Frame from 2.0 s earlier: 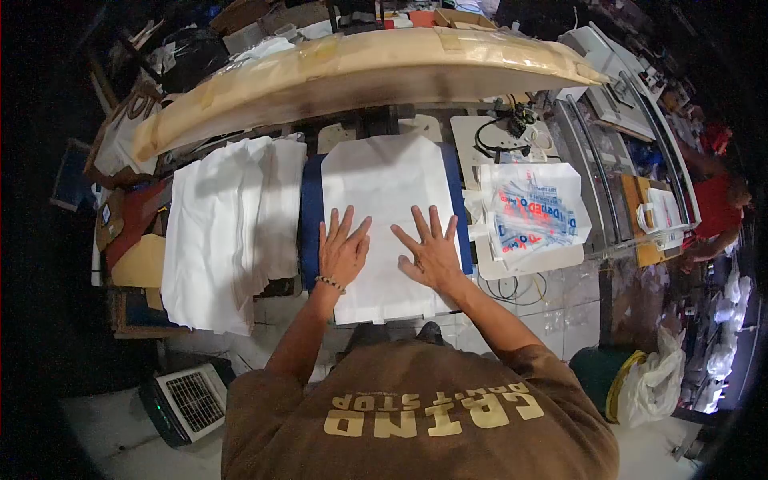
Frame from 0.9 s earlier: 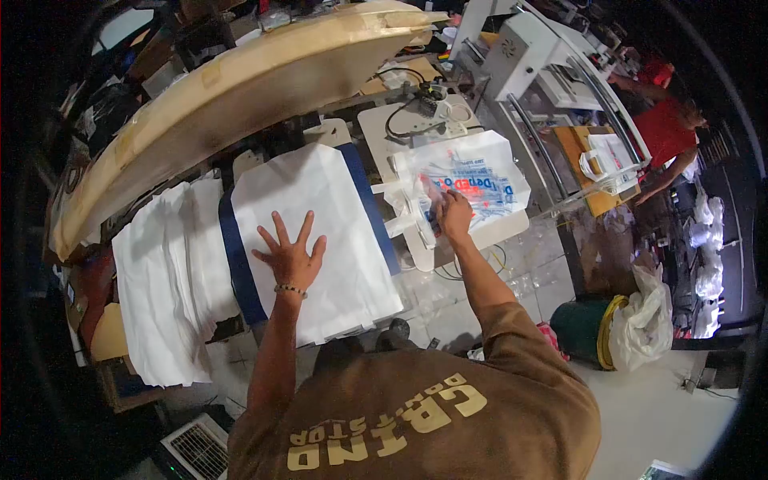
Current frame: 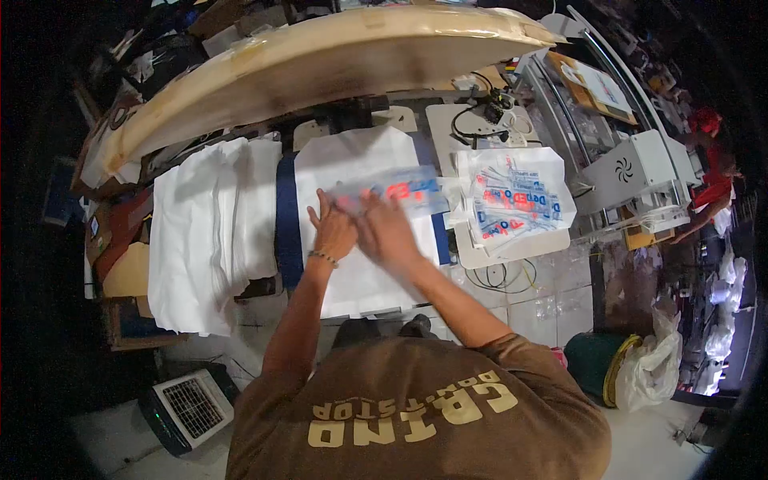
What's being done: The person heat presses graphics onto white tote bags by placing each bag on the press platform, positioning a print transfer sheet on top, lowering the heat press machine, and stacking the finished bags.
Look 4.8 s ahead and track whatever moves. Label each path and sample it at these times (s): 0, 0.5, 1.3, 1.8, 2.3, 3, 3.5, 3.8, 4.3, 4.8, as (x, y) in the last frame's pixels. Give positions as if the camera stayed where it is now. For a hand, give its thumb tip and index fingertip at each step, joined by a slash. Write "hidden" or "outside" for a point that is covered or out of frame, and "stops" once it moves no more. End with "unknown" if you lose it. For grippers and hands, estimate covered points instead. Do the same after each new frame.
heat press upper plate with handle: (322, 62) (322, 62) (322, 62) (295, 73) (327, 92) (377, 261) (365, 252) (358, 248) (337, 251) (327, 249)
clear logo transfer sheet: (388, 197) (365, 213) stops
left hand: (360, 215)/(351, 193) (331, 214)/(325, 190) (328, 226)/(324, 209) (346, 348)/(365, 281) outside (404, 358)/(378, 355) (353, 233)/(331, 218) (349, 208)/(325, 197) (349, 204)/(333, 192) (214, 345)/(230, 334)
right hand: (364, 219)/(370, 199) (329, 251)/(340, 235) (363, 240)/(363, 214) (364, 239)/(365, 215) (362, 241)/(365, 215) (410, 375)/(420, 372) (343, 359)/(367, 343) (341, 360)/(366, 345) (337, 360)/(365, 354) (340, 359)/(366, 352)

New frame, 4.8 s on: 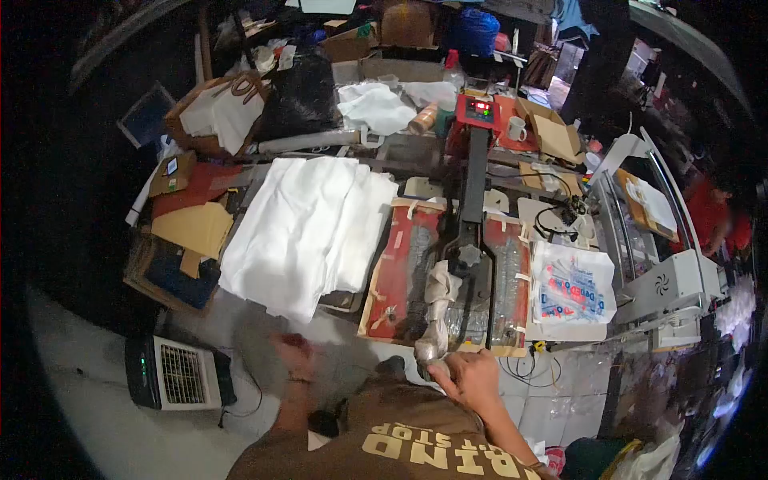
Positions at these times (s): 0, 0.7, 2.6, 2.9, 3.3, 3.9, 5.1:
heat press upper plate with handle: (449, 276) (439, 279) (489, 166) (492, 144) stops
white tote bag: (461, 274) (461, 274) (461, 274) (461, 274) (461, 274) (457, 280) (229, 175)
left hand: (273, 327)/(293, 325) (286, 258)/(267, 270) (479, 284)/(481, 258) (497, 283)/(493, 255) (447, 275)/(433, 257) (414, 273)/(407, 264) (220, 165)/(220, 159)
right hand: (432, 367)/(453, 368) (422, 379)/(447, 363) outside (554, 250)/(550, 242) (506, 316)/(515, 303) (493, 328)/(496, 314) (415, 288)/(435, 266)

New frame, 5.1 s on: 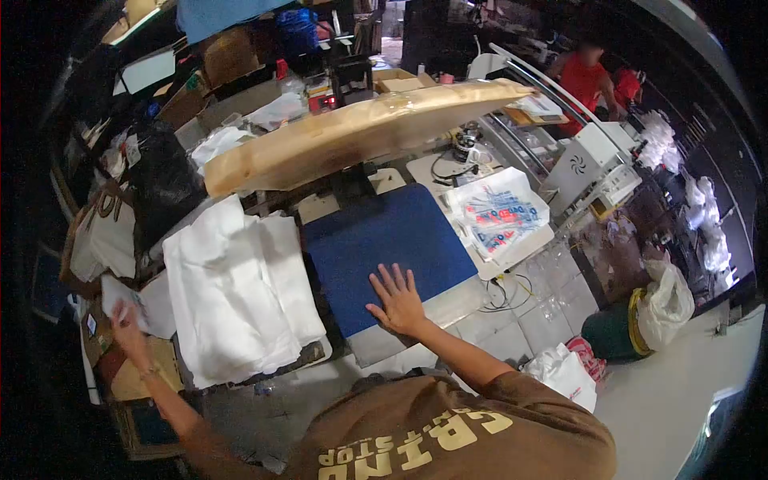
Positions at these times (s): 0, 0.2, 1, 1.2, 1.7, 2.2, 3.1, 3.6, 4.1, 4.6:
white tote bag: (222, 288) (222, 288) (222, 288) (222, 288) (222, 288) (222, 288) (222, 288) (222, 288) (236, 299) (344, 288)
left hand: (129, 302)/(125, 296) (225, 292)/(210, 274) unknown

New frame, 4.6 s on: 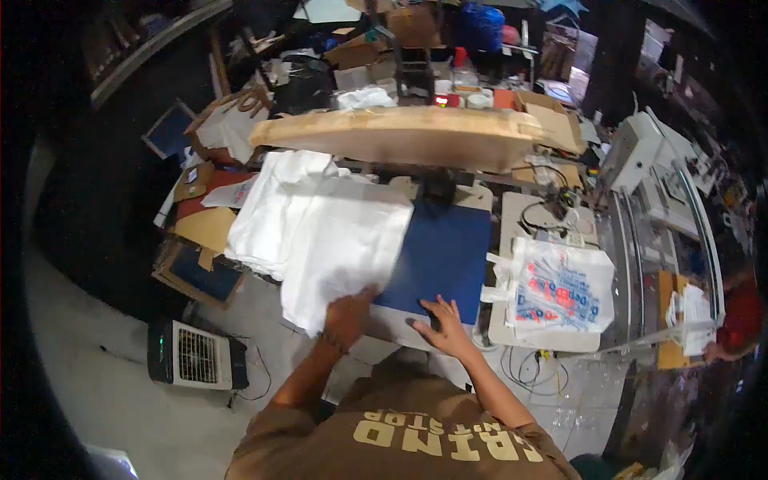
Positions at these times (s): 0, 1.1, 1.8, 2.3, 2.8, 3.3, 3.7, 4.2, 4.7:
white tote bag: (342, 252) (443, 313) (440, 311) (456, 267) (409, 261) (412, 265) (411, 263) (428, 264) (424, 265)
clear logo transfer sheet: hidden hidden hidden hidden hidden hidden hidden (562, 297) (557, 273)
left hand: (364, 305)/(370, 285) (410, 263)/(391, 234) (338, 164)/(388, 157) (400, 263)/(415, 266) (385, 238)/(383, 231) (389, 252)/(376, 233) (414, 281)/(416, 257) (417, 283)/(419, 257) (413, 277)/(413, 253)
right hand: (415, 326)/(423, 301) (482, 333)/(485, 330) (475, 330)/(485, 316) (498, 300)/(498, 294) (416, 343)/(415, 338) (409, 292)/(433, 273) (421, 294)/(439, 275) (535, 295)/(545, 286) (546, 272)/(549, 269)

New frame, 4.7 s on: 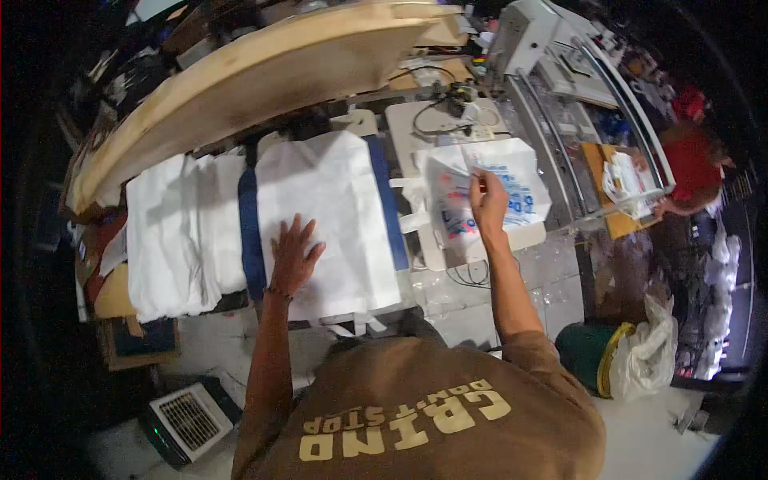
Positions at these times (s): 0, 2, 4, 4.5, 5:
heat press upper plate with handle: (258, 82) (314, 265) hidden hidden hidden
white tote bag: (326, 226) (326, 226) (326, 226) (326, 226) (176, 230)
clear logo transfer sheet: (480, 180) hidden (322, 217) hidden hidden
left hand: (321, 244)/(308, 218) (352, 380)/(327, 375) unknown
right hand: (467, 183)/(468, 178) (366, 394)/(379, 387) unknown

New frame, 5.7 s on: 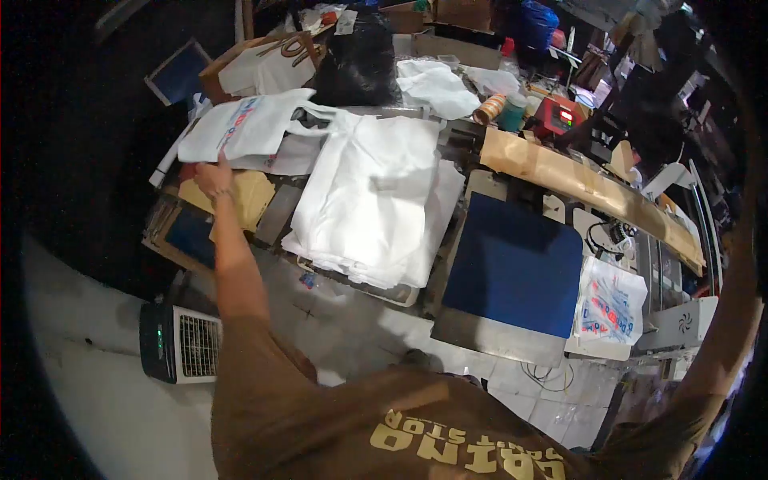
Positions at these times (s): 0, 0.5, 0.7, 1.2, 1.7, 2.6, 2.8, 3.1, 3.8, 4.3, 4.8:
heat press upper plate with handle: (594, 186) (592, 164) stops
white tote bag: (244, 127) (251, 147) stops
white tote bag: (366, 192) (355, 183) (372, 207) (498, 328) (519, 273) (522, 278) stops
clear logo transfer sheet: hidden hidden hidden hidden hidden (613, 315) (611, 313) (614, 315) (607, 314) (626, 303) (570, 273)
left hand: (228, 150)/(222, 159) (299, 165)/(289, 160) (315, 183)/(312, 179) (521, 267)/(525, 263) (521, 295)/(513, 266) (521, 301)/(512, 271) (518, 304)/(508, 271) (515, 306)/(509, 271) (520, 306)/(509, 273) (514, 305)/(505, 271) (530, 265)/(535, 247)

